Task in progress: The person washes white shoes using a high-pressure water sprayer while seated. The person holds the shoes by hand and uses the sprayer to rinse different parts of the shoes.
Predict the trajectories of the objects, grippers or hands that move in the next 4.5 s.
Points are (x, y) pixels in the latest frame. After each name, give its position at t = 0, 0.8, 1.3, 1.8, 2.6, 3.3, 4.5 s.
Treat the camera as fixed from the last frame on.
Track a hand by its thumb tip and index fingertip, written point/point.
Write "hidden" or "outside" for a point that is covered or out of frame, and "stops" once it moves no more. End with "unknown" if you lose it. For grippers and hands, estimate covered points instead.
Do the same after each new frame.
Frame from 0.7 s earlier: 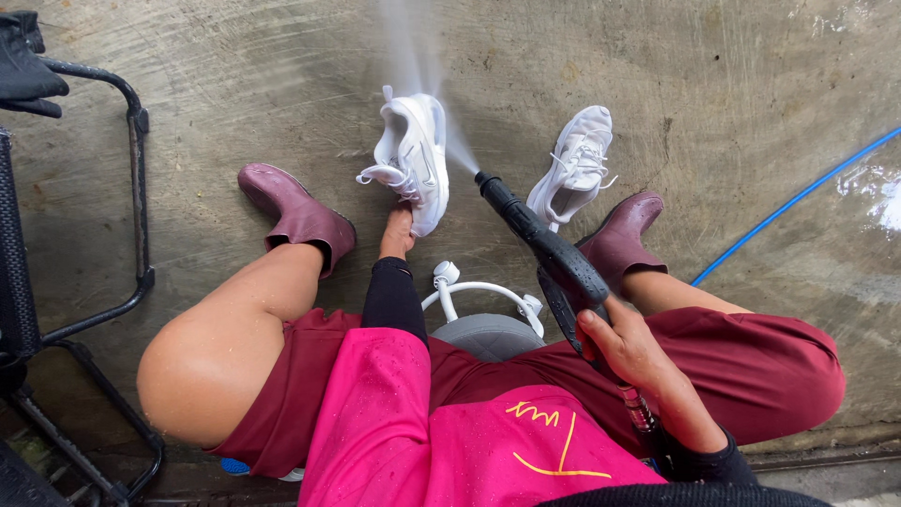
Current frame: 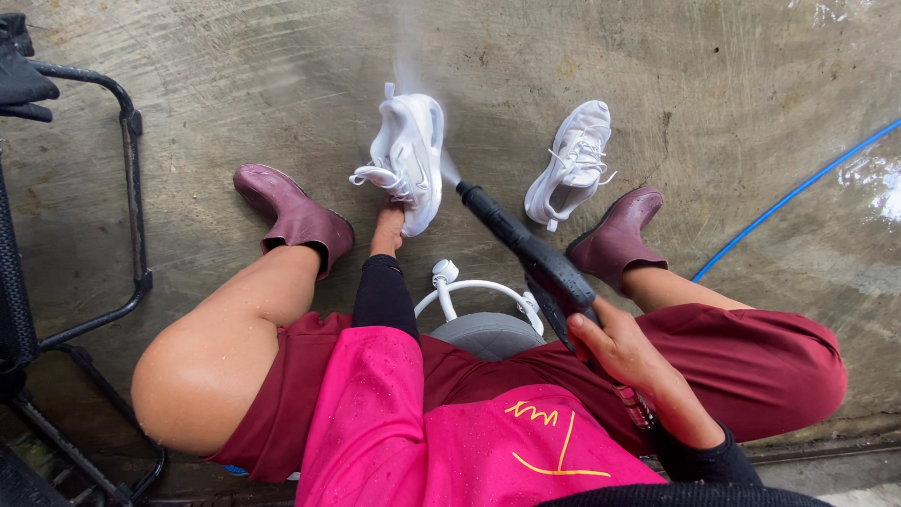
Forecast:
white sneaker: (410, 159) (416, 160) (432, 159) (432, 157) (428, 154) (423, 149) (434, 149)
black pressure washer spray gun: (542, 263) (530, 277) (538, 284) (577, 268) (578, 272) (542, 280) (548, 250)
left hand: (400, 193)/(409, 192) (397, 195)/(402, 186) (411, 188)/(412, 179) (408, 157)/(404, 141) (431, 178)/(430, 177) (445, 171)/(443, 155) (453, 183)/(457, 161)
right hand: (572, 317)/(575, 329) (559, 337)/(558, 332) (570, 343)/(573, 344) (599, 333)/(602, 348) (600, 339)/(601, 349) (566, 339)/(564, 324) (569, 303)/(571, 303)

